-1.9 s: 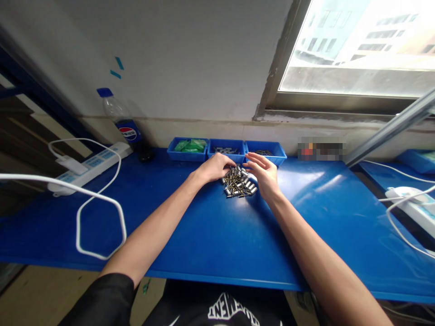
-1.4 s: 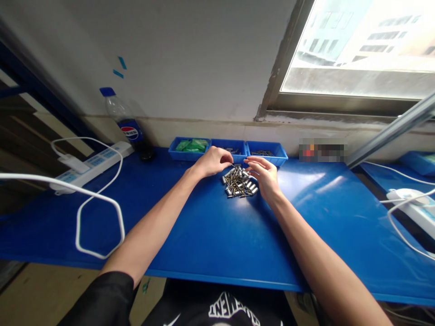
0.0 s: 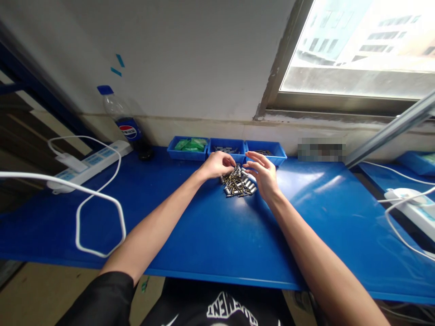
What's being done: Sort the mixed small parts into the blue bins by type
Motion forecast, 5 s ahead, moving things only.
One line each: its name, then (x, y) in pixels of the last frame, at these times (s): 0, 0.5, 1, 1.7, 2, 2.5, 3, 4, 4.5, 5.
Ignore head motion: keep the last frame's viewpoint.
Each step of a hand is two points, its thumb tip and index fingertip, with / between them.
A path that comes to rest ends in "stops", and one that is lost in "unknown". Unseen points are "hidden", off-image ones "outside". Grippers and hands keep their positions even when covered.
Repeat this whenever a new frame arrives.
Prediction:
small dark screw: (235, 168) (239, 161) (244, 168) hidden hidden hidden hidden hidden hidden hidden
left hand: (233, 170)/(236, 167) (237, 161)/(239, 155) (232, 166)/(235, 164) (230, 168)/(233, 167) (230, 164)/(231, 163) (226, 173)/(228, 172) (223, 177)/(222, 173) (226, 175)/(232, 176) (238, 163)/(239, 160) (237, 167)/(235, 165)
right hand: (249, 162)/(249, 153) (244, 161)/(243, 158) (249, 160)/(246, 159) (254, 161)/(253, 153) (255, 161)/(253, 153) (254, 160)/(253, 154) (254, 161)/(252, 156) (253, 162)/(250, 158) (249, 163)/(246, 160) (241, 165)/(241, 162)

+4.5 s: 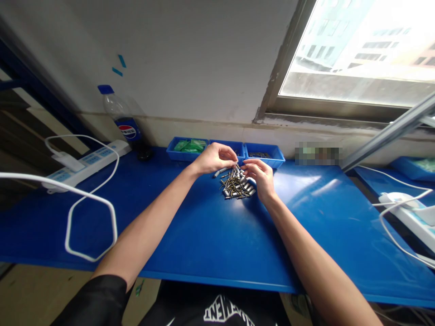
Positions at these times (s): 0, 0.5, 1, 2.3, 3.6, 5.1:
left hand: (237, 165)/(238, 162) (236, 169)/(234, 167) (226, 175)/(230, 173) (239, 167)/(236, 165) (234, 170)/(240, 165) (245, 163)/(239, 160)
right hand: (248, 165)/(245, 163) (240, 168)/(240, 165) (253, 161)/(256, 151) (242, 166)/(241, 162) (252, 161)/(250, 157) (245, 164)/(244, 162)

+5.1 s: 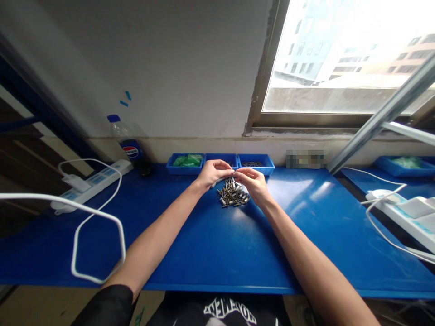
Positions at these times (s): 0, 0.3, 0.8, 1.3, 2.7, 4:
left hand: (237, 172)/(232, 170) (234, 176)/(233, 174) (233, 180)/(233, 175) (229, 184)/(234, 181) (235, 174)/(234, 170) (234, 175)/(234, 167)
right hand: (237, 174)/(237, 172) (239, 172)/(241, 170) (243, 170)/(243, 167) (248, 169)/(248, 164) (238, 173)/(238, 170) (235, 175)/(234, 174)

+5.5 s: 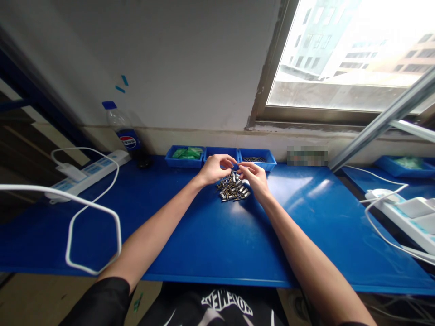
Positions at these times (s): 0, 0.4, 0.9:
small dark screw: (232, 170) (234, 167) (243, 166)
left hand: (231, 171)/(236, 164) (237, 169)/(236, 161) (230, 177)/(232, 174)

